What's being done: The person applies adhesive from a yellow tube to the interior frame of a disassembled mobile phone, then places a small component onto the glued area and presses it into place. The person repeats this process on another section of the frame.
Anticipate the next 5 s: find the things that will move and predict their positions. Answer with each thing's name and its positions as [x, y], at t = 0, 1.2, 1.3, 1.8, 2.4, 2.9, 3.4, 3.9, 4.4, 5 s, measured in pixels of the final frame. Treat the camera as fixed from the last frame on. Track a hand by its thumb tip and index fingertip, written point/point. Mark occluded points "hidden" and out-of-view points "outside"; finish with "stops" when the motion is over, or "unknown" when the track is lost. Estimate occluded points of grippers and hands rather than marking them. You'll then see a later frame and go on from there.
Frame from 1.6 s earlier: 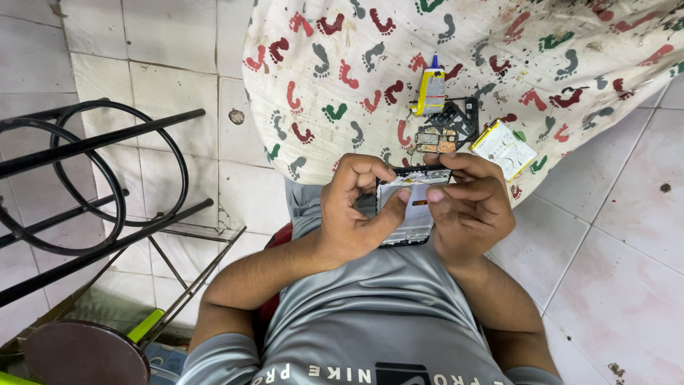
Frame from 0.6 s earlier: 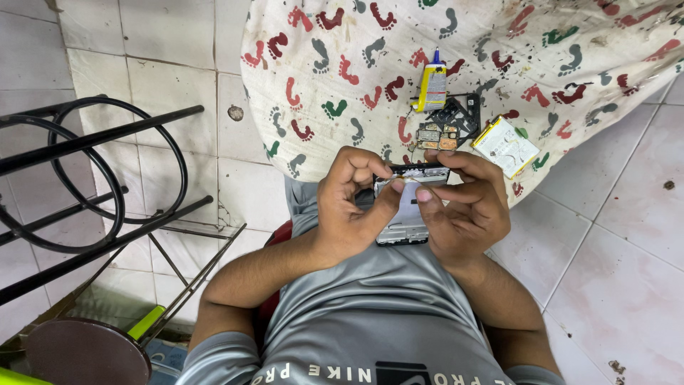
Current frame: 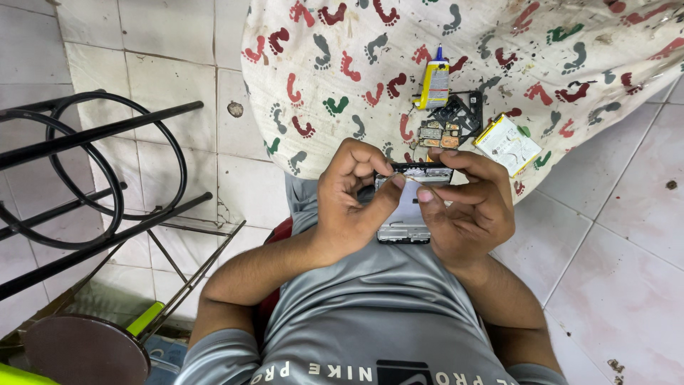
phone frame with silver interior: [409, 203] [411, 205] [411, 205] [410, 206] [411, 205] [414, 203] [414, 204] [413, 207] [417, 211] [421, 220]
left hand: [399, 181]/[383, 169] [403, 188]/[385, 172] [404, 187]/[386, 171] [403, 183]/[385, 171] [402, 190]/[393, 172] [419, 200]/[416, 183] [416, 190]/[411, 179] [416, 193]/[404, 187] [416, 201]/[402, 197] [428, 225]/[409, 221]
right hand: [421, 185]/[438, 188] [431, 192]/[446, 192] [431, 193]/[446, 191] [430, 192]/[445, 192] [433, 189]/[451, 191] [445, 198]/[455, 188] [448, 196]/[471, 174] [448, 194]/[491, 180] [458, 195]/[502, 187] [466, 214]/[510, 204]

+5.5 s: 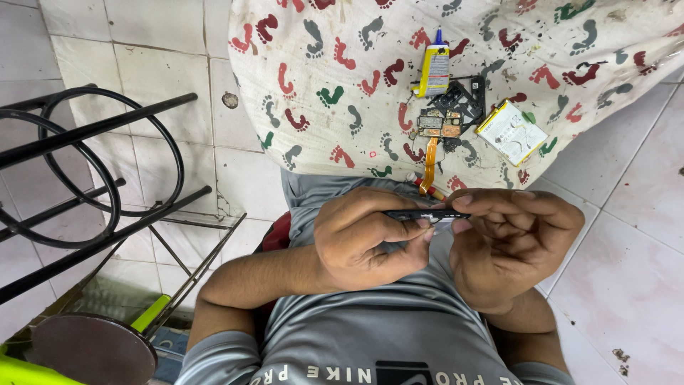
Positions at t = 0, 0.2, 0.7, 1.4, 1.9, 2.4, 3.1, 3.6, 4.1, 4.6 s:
phone frame with silver interior: [426, 217] [426, 217] [427, 216] [420, 216] [420, 215] [418, 215] [428, 213] [414, 191] [378, 159] [385, 164]
circuit board with orange ribbon cable: [439, 124] [439, 124] [439, 124] [439, 124] [439, 124] [439, 124] [439, 124] [439, 124] [439, 124] [434, 103]
left hand: [433, 225]/[402, 234] [434, 228]/[403, 232] [429, 231]/[415, 227] [421, 226]/[412, 214] [422, 223]/[414, 210] [418, 221]/[412, 209] [436, 226]/[424, 221] [399, 178]/[394, 168] [362, 136]/[357, 131] [370, 140]/[365, 133]
right hand: [473, 216]/[522, 202] [466, 217]/[521, 203] [468, 218]/[530, 204] [455, 211]/[514, 196] [454, 211]/[514, 194] [459, 211]/[515, 194] [460, 206]/[519, 193] [534, 156]/[580, 121] [478, 139]/[496, 104] [452, 121]/[475, 75]

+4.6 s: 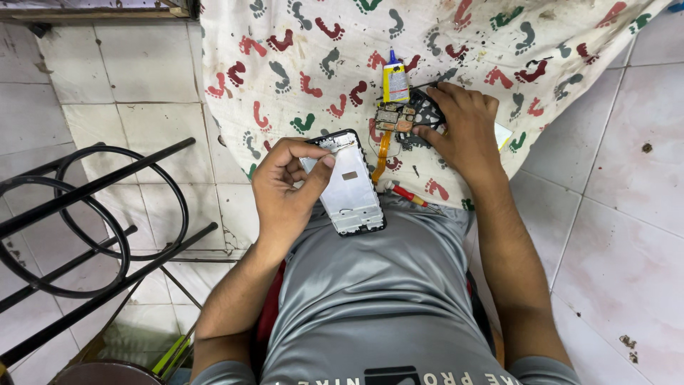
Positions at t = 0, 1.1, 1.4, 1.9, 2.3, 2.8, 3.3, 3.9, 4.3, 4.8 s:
phone frame with silver interior: [346, 182] [344, 182] [343, 181] [342, 181] [342, 182] [343, 182] [344, 181] [347, 193] [363, 205] [375, 213]
circuit board with orange ribbon cable: [395, 119] [407, 116] [407, 116] [404, 129] [433, 145] [454, 167] [466, 140] [438, 126] [437, 118] [437, 118]
black plastic motherboard cover: [425, 110] [466, 87] [464, 79] stops
white battery with yellow edges: [498, 136] [498, 136] [498, 136] [498, 136] [498, 136] [498, 136] [498, 136] [481, 135] stops
left hand: [329, 162]/[323, 155] [329, 162]/[323, 156] [329, 160]/[323, 156] [328, 161]/[322, 156] [327, 160]/[320, 156] [328, 162]/[322, 157] [327, 161]/[321, 157] [331, 175]/[328, 168] [355, 193]/[350, 181] [370, 212]/[363, 202]
right hand: [416, 134]/[429, 89] [487, 82]/[498, 61] [476, 101]/[497, 74] [416, 135]/[423, 121] [452, 143]/[459, 140] [479, 156]/[496, 162] [490, 152]/[501, 149] [441, 139]/[455, 124] [380, 192]/[381, 161] [396, 206]/[393, 194]

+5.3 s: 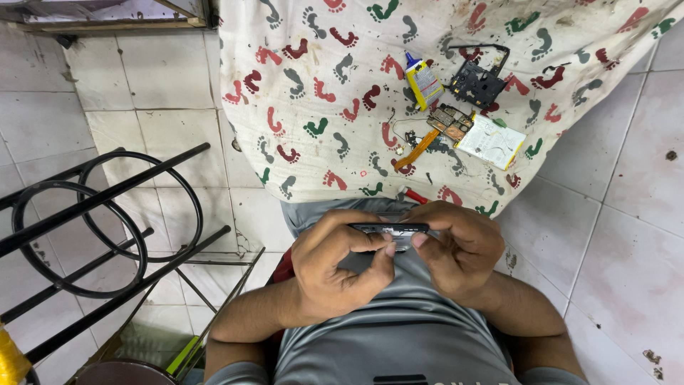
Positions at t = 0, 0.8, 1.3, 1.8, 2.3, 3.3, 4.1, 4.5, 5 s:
phone frame with silver interior: [390, 234] [392, 220] [367, 238] [358, 243] [357, 244] [362, 246] [368, 253] [374, 256] [378, 260]
left hand: [390, 245]/[377, 238] [380, 212]/[379, 189] [387, 209]/[393, 179] [386, 219]/[390, 188] [386, 223]/[404, 182] [392, 225]/[405, 192] [389, 232]/[407, 203] [383, 234]/[410, 208] [384, 239]/[414, 214]
right hand: [417, 232]/[415, 223] [424, 208]/[422, 199] [428, 216]/[423, 190] [422, 231]/[426, 215] [419, 231]/[426, 219] [418, 226]/[425, 211] [418, 235]/[422, 228] [417, 238]/[413, 226] [415, 239]/[411, 226]

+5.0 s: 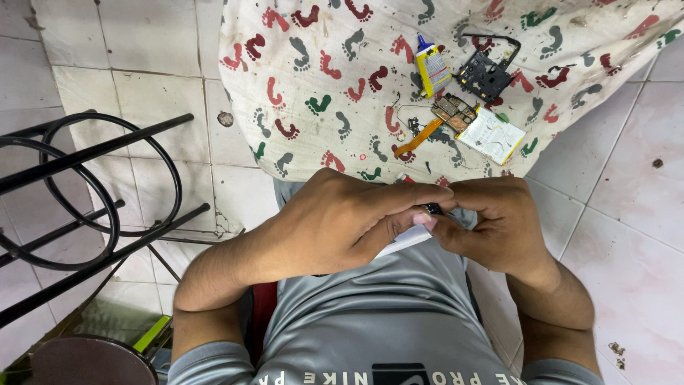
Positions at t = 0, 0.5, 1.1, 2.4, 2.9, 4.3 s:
phone frame with silver interior: [393, 238] [393, 245] [388, 257] [440, 247] [446, 247] hidden
left hand: [405, 215]/[442, 190] [417, 219]/[444, 187] [426, 228]/[447, 201] [420, 254]/[448, 221] [425, 259]/[456, 222] [451, 271]/[463, 243]
right hand: [429, 220]/[427, 206] [433, 222]/[438, 209] [440, 238]/[437, 218] [445, 246]/[441, 226] [452, 247]/[442, 230] [440, 266]/[438, 243]

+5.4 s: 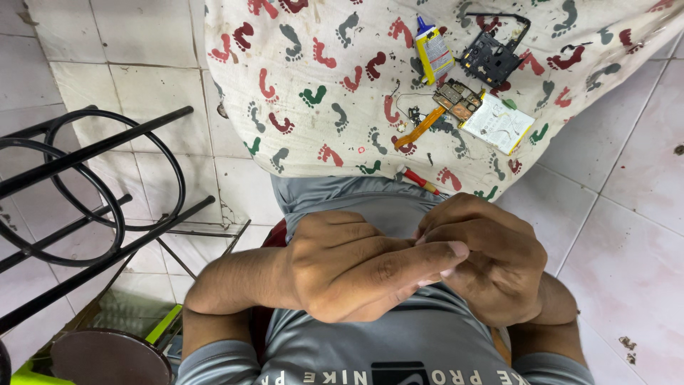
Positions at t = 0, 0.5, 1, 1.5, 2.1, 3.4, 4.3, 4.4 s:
phone frame with silver interior: hidden hidden [403, 258] [403, 243] [410, 233] [403, 220] [338, 153] [316, 138]
left hand: [435, 260]/[452, 243] [434, 260]/[446, 236] [407, 223]/[430, 201] [411, 209]/[428, 180] [418, 216]/[421, 191] [402, 215]/[407, 181] [314, 116]/[303, 84] [288, 102]/[279, 74]
right hand: [426, 260]/[429, 238] [426, 257]/[433, 239] [429, 250]/[435, 214] [431, 234]/[441, 199] [423, 229]/[440, 195] [432, 217]/[426, 195] [465, 136]/[467, 124] [474, 122]/[474, 120]

